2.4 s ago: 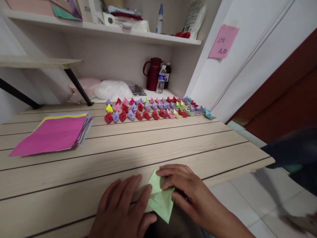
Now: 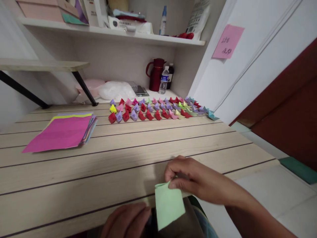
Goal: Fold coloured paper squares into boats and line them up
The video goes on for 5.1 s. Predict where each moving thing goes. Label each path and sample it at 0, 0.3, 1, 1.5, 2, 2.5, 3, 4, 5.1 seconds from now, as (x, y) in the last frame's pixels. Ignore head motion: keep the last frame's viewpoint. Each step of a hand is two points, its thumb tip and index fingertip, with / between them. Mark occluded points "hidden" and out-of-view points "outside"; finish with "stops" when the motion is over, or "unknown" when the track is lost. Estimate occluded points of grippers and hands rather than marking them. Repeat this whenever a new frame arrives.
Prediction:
light green origami paper: (169, 205) (164, 190) (158, 194) (156, 196) (152, 185) (152, 180) (154, 181) (156, 167) (143, 135)
right hand: (168, 184)/(169, 188) (153, 182)/(155, 178) (167, 210)/(159, 189) (165, 220)/(160, 193) (161, 184)/(165, 185) (159, 182)/(166, 185) (167, 196)/(161, 168) (154, 161)/(157, 156) (149, 123)/(144, 130)

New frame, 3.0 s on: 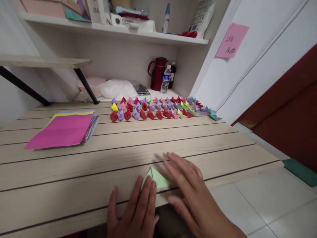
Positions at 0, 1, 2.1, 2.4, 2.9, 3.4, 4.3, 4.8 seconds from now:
light green origami paper: (156, 180) (159, 166) (145, 133) (140, 130) (146, 133) (145, 135) (143, 141) (133, 134)
right hand: (169, 195)/(163, 167) (157, 160)/(160, 154) (151, 121)/(146, 129) (146, 131)/(145, 130) (148, 127)/(148, 132) (148, 128)/(149, 133) (142, 132)/(145, 137) (146, 129)/(152, 137)

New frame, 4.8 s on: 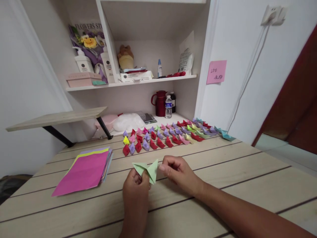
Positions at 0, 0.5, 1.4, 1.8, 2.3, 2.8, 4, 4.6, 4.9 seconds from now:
light green origami paper: (148, 170) (151, 169) (156, 172) (155, 176) (164, 222) outside outside outside outside
left hand: (149, 170)/(148, 170) (150, 179)/(151, 184) (150, 178)/(151, 172) (148, 181)/(149, 173) (148, 219)/(156, 204) outside outside outside outside
right hand: (159, 165)/(167, 172) (154, 185)/(158, 174) (163, 178)/(161, 173) (163, 182)/(160, 176) (176, 227)/(171, 225) outside outside outside outside

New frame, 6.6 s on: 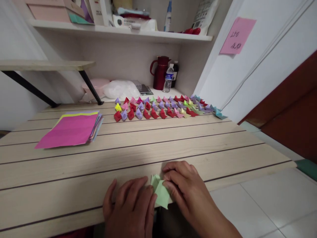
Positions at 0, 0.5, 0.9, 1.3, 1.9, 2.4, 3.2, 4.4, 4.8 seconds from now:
left hand: (150, 196)/(154, 191) (150, 194)/(153, 192) (151, 201)/(149, 182) (143, 209)/(159, 193) (147, 188)/(151, 170) (152, 181)/(158, 174) (155, 178)/(155, 162) (155, 196)/(159, 182) (154, 197)/(159, 181)
right hand: (167, 181)/(163, 184) (160, 178)/(164, 183) (170, 191)/(162, 179) (171, 188)/(161, 185) (174, 189)/(169, 191) (174, 192)/(166, 195) (176, 192)/(167, 194) (174, 192)/(164, 196) (168, 187)/(167, 187)

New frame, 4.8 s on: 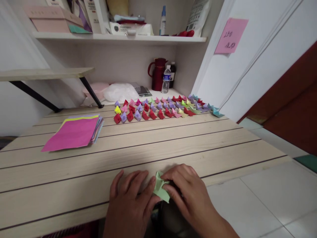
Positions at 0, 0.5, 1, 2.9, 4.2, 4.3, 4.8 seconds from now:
light green origami paper: (160, 188) (161, 186) (162, 187) (178, 188) (169, 189) (168, 191) (166, 186)
left hand: (153, 194)/(157, 179) (150, 191)/(156, 178) (160, 204)/(163, 180) (168, 182)/(168, 191) (159, 201)/(164, 187) (159, 202)/(164, 188) (158, 197)/(162, 192)
right hand: (165, 184)/(164, 184) (165, 175)/(166, 181) (163, 175)/(166, 179) (194, 185)/(185, 183) (177, 193)/(165, 180) (177, 196)/(167, 181) (175, 188)/(174, 190)

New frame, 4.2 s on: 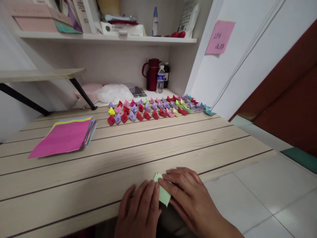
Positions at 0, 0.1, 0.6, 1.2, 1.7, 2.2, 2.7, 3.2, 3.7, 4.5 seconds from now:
light green origami paper: (162, 190) (162, 192) (160, 187) (159, 187) (159, 187) (159, 188) (160, 189) (163, 186) (161, 183) (162, 181)
left hand: (153, 202)/(159, 188) (153, 203)/(159, 189) (152, 198)/(156, 193) (151, 186)/(148, 188) (148, 188)/(148, 190) (151, 197)/(151, 196) (151, 199)/(158, 197) (150, 200)/(159, 196) (153, 192)/(155, 191) (154, 181)/(155, 183)
right hand: (171, 193)/(159, 180) (171, 196)/(161, 181) (168, 188)/(168, 191) (166, 182)/(168, 187) (163, 176)/(166, 182) (165, 193)/(165, 188) (170, 191)/(163, 190) (171, 189)/(159, 186) (167, 188)/(162, 187) (174, 181)/(164, 177)

